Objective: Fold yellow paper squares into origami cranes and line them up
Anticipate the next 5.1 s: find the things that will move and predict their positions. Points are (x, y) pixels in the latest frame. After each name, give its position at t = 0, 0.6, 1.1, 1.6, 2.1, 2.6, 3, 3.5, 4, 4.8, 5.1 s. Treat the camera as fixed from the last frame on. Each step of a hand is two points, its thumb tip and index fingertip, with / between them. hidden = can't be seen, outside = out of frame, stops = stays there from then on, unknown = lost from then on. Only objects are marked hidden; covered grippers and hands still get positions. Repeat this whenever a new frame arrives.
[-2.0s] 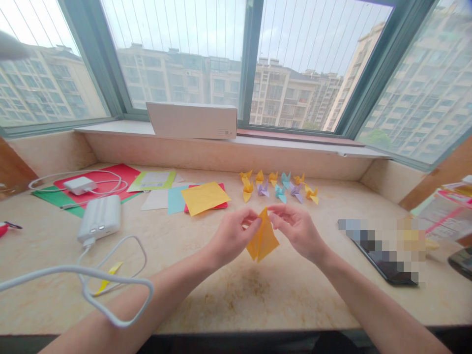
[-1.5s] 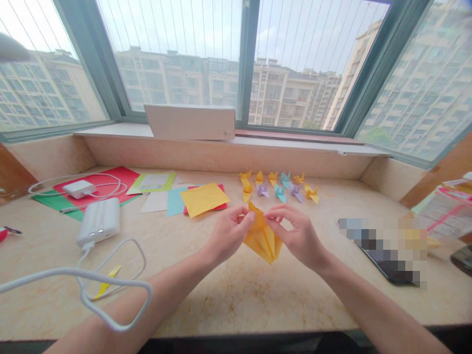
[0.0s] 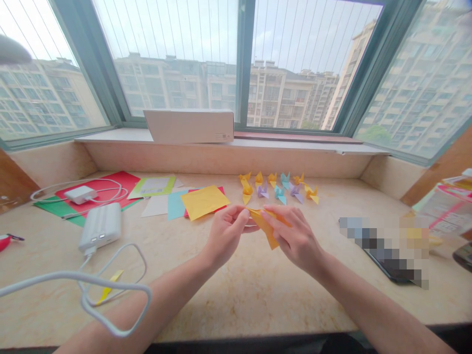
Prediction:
partly folded yellow origami paper: (265, 226) (265, 222) (262, 223) (262, 225) (262, 215) (259, 220) (254, 213) (263, 204) (255, 209) (258, 209) (263, 209)
left hand: (253, 210)/(255, 217) (251, 206)/(259, 215) (250, 203)/(251, 212) (249, 202)/(249, 211) (259, 211)/(255, 205) (271, 230)/(270, 227) (262, 218)/(262, 213) (261, 219)/(255, 208) (254, 209)/(256, 206) (261, 215)/(246, 189) (264, 220)/(252, 191)
right hand: (276, 228)/(261, 214) (271, 230)/(261, 216) (271, 223)/(260, 211) (269, 226)/(260, 213) (268, 217)/(266, 204) (263, 220)/(265, 224) (270, 212)/(266, 207) (273, 211)/(272, 214) (271, 225)/(257, 218) (268, 225)/(263, 225) (269, 219)/(272, 219)

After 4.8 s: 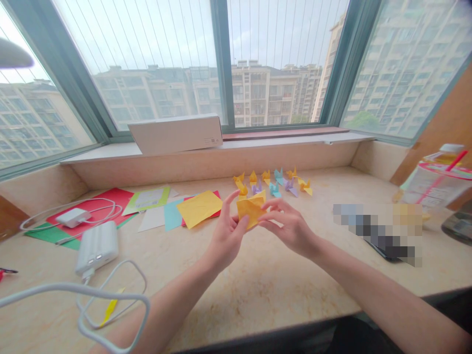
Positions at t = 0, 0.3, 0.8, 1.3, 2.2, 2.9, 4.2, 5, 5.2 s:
partly folded yellow origami paper: (251, 209) (256, 209) (257, 209) (259, 206) (258, 204) (257, 200) (266, 204) (266, 212) (267, 213)
left hand: (254, 215)/(238, 192) (257, 219)/(244, 192) (262, 222)/(264, 216) (259, 218)/(262, 222) (259, 221)/(260, 223) (255, 216)/(255, 229) (256, 220)/(268, 215) (254, 218)/(251, 199) (259, 222)/(249, 199)
right hand: (262, 224)/(258, 224) (263, 217)/(266, 217) (269, 209)/(271, 207) (273, 205)/(274, 200) (271, 208)/(269, 201) (266, 208)/(265, 192) (263, 211)/(260, 216) (262, 220)/(258, 235) (261, 215)/(257, 225)

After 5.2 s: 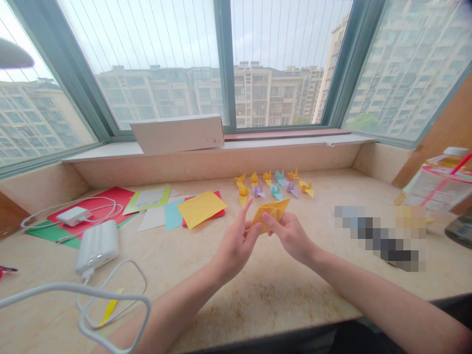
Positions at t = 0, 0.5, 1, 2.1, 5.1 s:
partly folded yellow origami paper: (270, 214) (275, 208) (273, 211) (271, 250) hidden
left hand: (262, 223)/(251, 200) (260, 221)/(255, 237) (257, 222)/(261, 230) (246, 224)/(250, 220) unknown
right hand: (264, 216)/(260, 226) (269, 207)/(264, 213) (273, 210)/(266, 210) (269, 250)/(261, 246) (386, 199)/(363, 204)

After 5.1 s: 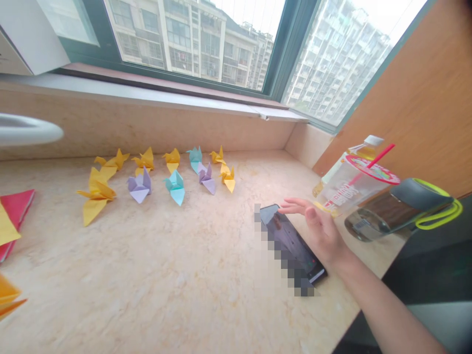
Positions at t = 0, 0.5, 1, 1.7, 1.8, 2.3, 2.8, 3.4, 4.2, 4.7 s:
right hand: (307, 210)/(283, 211) (329, 216)/(301, 213) (326, 226)/(305, 221) unknown

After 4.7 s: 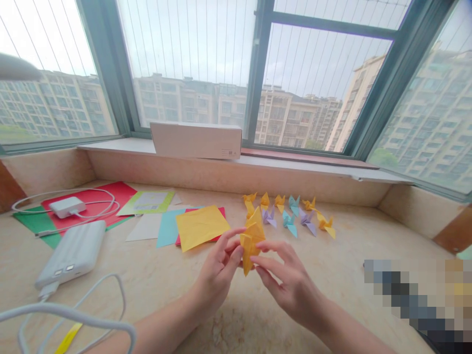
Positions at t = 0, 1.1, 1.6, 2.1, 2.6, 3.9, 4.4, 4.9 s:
partly folded yellow origami paper: (251, 241) (252, 255) (257, 251) (258, 257) (254, 263) (262, 271) (263, 279) (263, 277)
left hand: (245, 246)/(248, 234) (244, 244)/(247, 241) (258, 259)/(259, 244) (257, 259)/(254, 242) (255, 256)/(254, 237) (253, 257)/(266, 250) (260, 266)/(266, 261) (260, 263)/(265, 262)
right hand: (264, 269)/(250, 259) (257, 277)/(244, 268) (261, 264)/(267, 273) (271, 255)/(264, 257) (269, 272)/(253, 266) (266, 259)/(266, 246) (268, 265)/(264, 252) (270, 263)/(272, 268)

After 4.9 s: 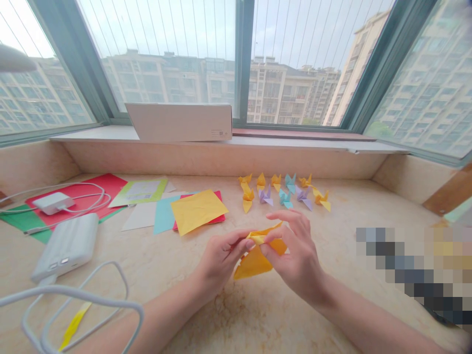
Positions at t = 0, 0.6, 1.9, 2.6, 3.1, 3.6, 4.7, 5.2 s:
partly folded yellow origami paper: (259, 253) (255, 243) (259, 254) (260, 256) (263, 265) (264, 266) (265, 267) (252, 244)
left hand: (255, 240)/(260, 239) (249, 230)/(252, 226) (256, 237)/(253, 239) (260, 242)/(260, 251) (257, 237)/(271, 259) (263, 242)/(269, 262) (258, 240)/(261, 262) (249, 230)/(256, 236)
right hand: (265, 239)/(267, 244) (269, 228)/(268, 222) (269, 236)/(264, 239) (264, 232)/(265, 217) (260, 233)/(263, 218) (260, 235)/(263, 223) (263, 238)/(266, 218) (253, 246)/(257, 219)

